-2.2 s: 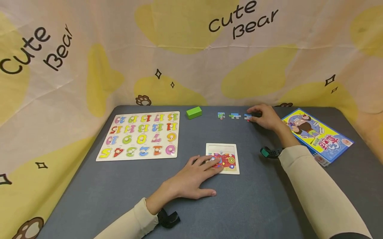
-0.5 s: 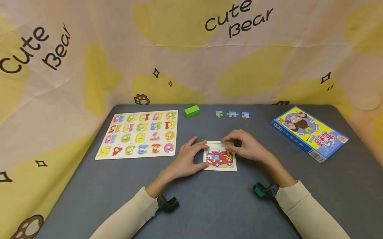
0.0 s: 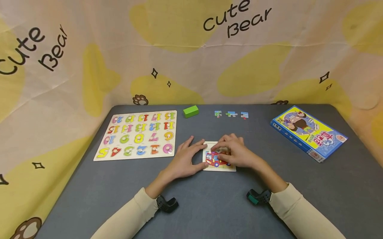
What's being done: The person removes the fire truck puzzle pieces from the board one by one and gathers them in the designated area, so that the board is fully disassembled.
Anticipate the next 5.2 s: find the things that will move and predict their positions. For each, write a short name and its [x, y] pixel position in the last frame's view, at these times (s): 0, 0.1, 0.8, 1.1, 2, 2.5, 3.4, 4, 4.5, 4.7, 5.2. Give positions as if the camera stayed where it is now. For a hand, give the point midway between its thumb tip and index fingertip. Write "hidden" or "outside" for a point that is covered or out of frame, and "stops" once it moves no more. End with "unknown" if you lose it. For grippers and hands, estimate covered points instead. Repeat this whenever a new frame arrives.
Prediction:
pink and blue jigsaw piece with cartoon face: [210, 156] [210, 156] [210, 156] [210, 156] [210, 155] [210, 155] [211, 155] [216, 150] [223, 139] [223, 135] [223, 133]
right hand: [212, 155] [211, 155] [210, 154] [210, 154] [209, 154] [208, 156] [209, 155] [215, 150] [220, 139] [221, 136] [222, 131]

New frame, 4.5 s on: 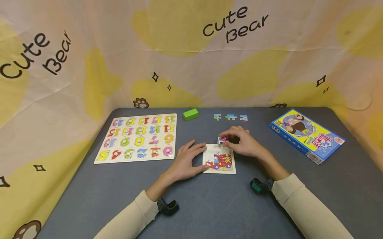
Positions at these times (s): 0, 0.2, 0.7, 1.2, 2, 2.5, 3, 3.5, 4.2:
pink and blue jigsaw piece with cartoon face: [222, 141] [223, 137] [222, 135] [222, 135] [220, 132] [219, 129] stops
right hand: [220, 141] [221, 138] [221, 134] [220, 135] [218, 132] [217, 129] [217, 127] [219, 133] [218, 150]

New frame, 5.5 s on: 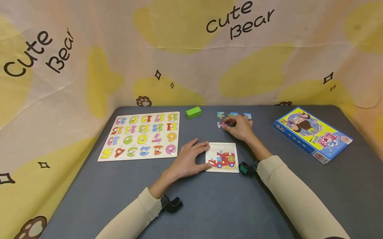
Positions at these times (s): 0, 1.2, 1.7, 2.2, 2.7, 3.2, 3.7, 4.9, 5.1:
right hand: [222, 124] [219, 153] [219, 155] stops

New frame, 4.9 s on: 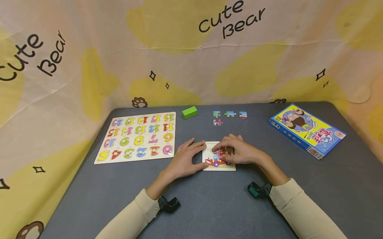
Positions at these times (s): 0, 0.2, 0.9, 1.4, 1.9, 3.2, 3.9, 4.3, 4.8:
red jigsaw piece with blue truck window: [218, 155] [219, 155] [219, 151] [225, 143] [229, 136] [231, 127] stops
right hand: [215, 156] [214, 156] [217, 150] [221, 142] [227, 135] [229, 126] [228, 124] [229, 123] [232, 124]

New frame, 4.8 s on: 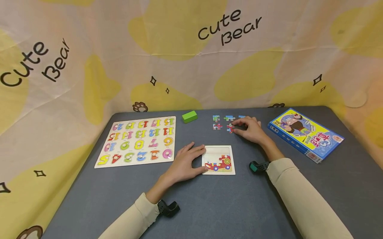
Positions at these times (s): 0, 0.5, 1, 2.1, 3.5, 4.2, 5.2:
right hand: [232, 127] [231, 127] [231, 126] [233, 129] [222, 157] stops

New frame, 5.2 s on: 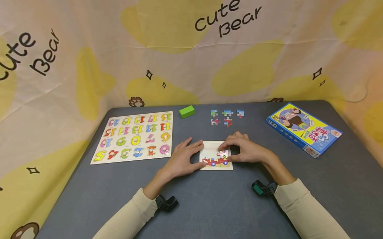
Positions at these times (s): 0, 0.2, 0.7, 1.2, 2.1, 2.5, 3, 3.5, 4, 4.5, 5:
red jigsaw piece with yellow hose reel: [223, 155] [223, 155] [223, 154] [223, 154] [225, 150] [226, 147] [232, 139] [239, 131] [241, 125] stops
right hand: [220, 156] [220, 156] [221, 156] [220, 154] [222, 150] [223, 148] [231, 139] [237, 131] [239, 125] stops

